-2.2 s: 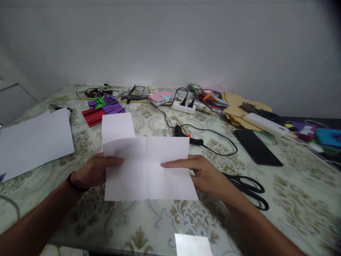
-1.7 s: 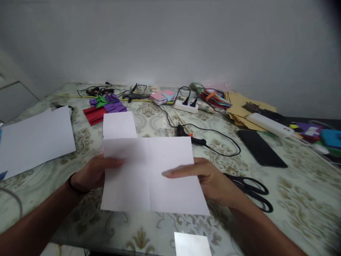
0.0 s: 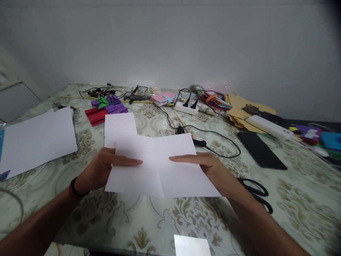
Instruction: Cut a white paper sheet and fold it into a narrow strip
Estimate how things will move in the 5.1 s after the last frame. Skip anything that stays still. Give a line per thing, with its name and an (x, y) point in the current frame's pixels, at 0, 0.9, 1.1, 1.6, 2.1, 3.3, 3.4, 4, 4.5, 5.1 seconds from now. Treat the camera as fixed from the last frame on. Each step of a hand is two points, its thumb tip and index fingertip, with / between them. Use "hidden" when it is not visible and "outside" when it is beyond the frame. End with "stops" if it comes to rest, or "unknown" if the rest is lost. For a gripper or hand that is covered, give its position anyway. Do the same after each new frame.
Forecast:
white creased paper sheet: (158, 166) (164, 150) (164, 150) (155, 174) (146, 199) (154, 203) (154, 207) (158, 211) stops
left hand: (134, 170)/(141, 164) (129, 159)/(115, 178) (127, 158)/(110, 178) (133, 164)/(140, 147) (149, 191)/(140, 194) (153, 181)/(156, 180) (150, 174)/(153, 157) (147, 173)/(150, 165) stops
right hand: (179, 174)/(170, 160) (193, 159)/(186, 173) (191, 158)/(181, 168) (179, 166)/(183, 186) (162, 178)/(168, 188) (161, 175)/(158, 181) (159, 179)/(158, 186) (159, 179)/(153, 183) (159, 179)/(157, 185) (165, 169)/(169, 181)

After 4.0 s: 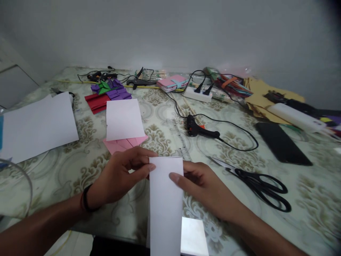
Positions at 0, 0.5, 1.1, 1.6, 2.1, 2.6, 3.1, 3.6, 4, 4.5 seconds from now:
white creased paper sheet: (166, 208) (167, 208) (167, 209) (167, 210) (164, 207) (165, 204) (164, 201) (164, 199) (164, 198) (166, 195)
left hand: (153, 166)/(156, 157) (153, 166)/(159, 157) (152, 166)/(158, 159) (152, 165)/(158, 159) (151, 163)/(156, 156) (158, 171)/(153, 176) (158, 171)/(154, 182) (158, 169)/(152, 182) (156, 167)/(151, 181) (160, 174)/(155, 182)
right hand: (167, 173)/(160, 177) (167, 173)/(164, 179) (174, 163)/(177, 175) (177, 158)/(178, 171) (173, 160)/(175, 173) (177, 157)/(181, 168) (175, 156)/(177, 166) (173, 158)/(178, 173) (171, 160)/(179, 178) (170, 160)/(181, 181)

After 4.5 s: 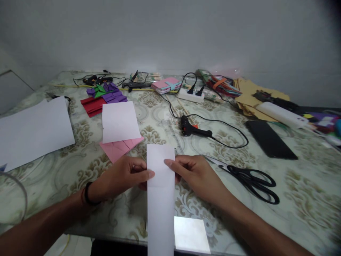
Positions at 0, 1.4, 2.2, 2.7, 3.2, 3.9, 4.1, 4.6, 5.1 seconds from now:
white creased paper sheet: (161, 193) (156, 182) (155, 173) (156, 166) (156, 163) (155, 157) (155, 155) (154, 152) (153, 151)
left hand: (155, 173)/(151, 182) (151, 168)/(144, 177) (150, 167)/(142, 177) (150, 169)/(148, 174) unknown
right hand: (165, 159)/(175, 179) (162, 166)/(174, 185) (161, 165)/(173, 187) (161, 165)/(171, 186) (160, 167)/(171, 189) (159, 168)/(168, 187) (158, 170)/(168, 189) (158, 171)/(167, 192) (156, 176)/(165, 192)

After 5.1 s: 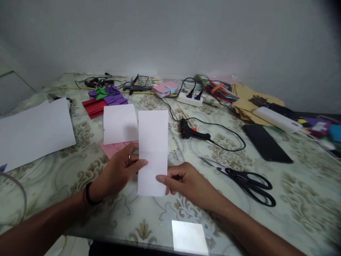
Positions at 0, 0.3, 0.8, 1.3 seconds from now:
white creased paper sheet: (153, 152) (158, 146) (151, 145) (146, 148)
left hand: (149, 160)/(147, 151) (153, 173)/(151, 153) (149, 158)/(148, 152) (140, 147)/(141, 154)
right hand: (156, 177)/(165, 193) (160, 171)/(170, 188) (158, 173)/(169, 192) (159, 172)/(173, 190)

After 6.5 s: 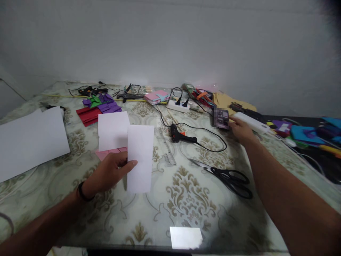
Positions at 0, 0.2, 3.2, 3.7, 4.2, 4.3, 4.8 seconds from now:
white creased paper sheet: (140, 158) (140, 158) (145, 168) (146, 170) (145, 164) stops
left hand: (135, 161)/(133, 170) (135, 161)/(131, 170) (141, 168)/(138, 177) unknown
right hand: (226, 121)/(226, 120) (229, 118)/(229, 117) (166, 151)/(165, 162) (152, 170)/(159, 185) (152, 173)/(161, 188) (152, 173)/(161, 188) (152, 174)/(164, 188)

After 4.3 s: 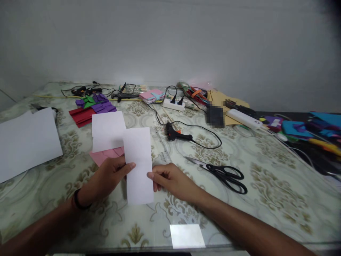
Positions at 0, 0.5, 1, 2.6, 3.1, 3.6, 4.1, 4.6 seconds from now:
white creased paper sheet: (139, 165) (138, 163) (137, 160) (145, 180) (146, 183) (146, 185) (145, 189) (141, 201)
left hand: (135, 164)/(127, 176) (134, 163)/(127, 175) (134, 160)/(133, 172) (140, 172)/(136, 182) (141, 172)/(136, 186) (142, 175)/(135, 191) (142, 177)/(144, 175) (136, 166)/(139, 157)
right hand: (146, 173)/(156, 188) (147, 174)/(159, 188) (149, 171)/(160, 183) (148, 170)/(157, 181) (149, 168)/(157, 181) (150, 167)/(158, 179) (148, 168)/(158, 179) (143, 174)/(149, 184)

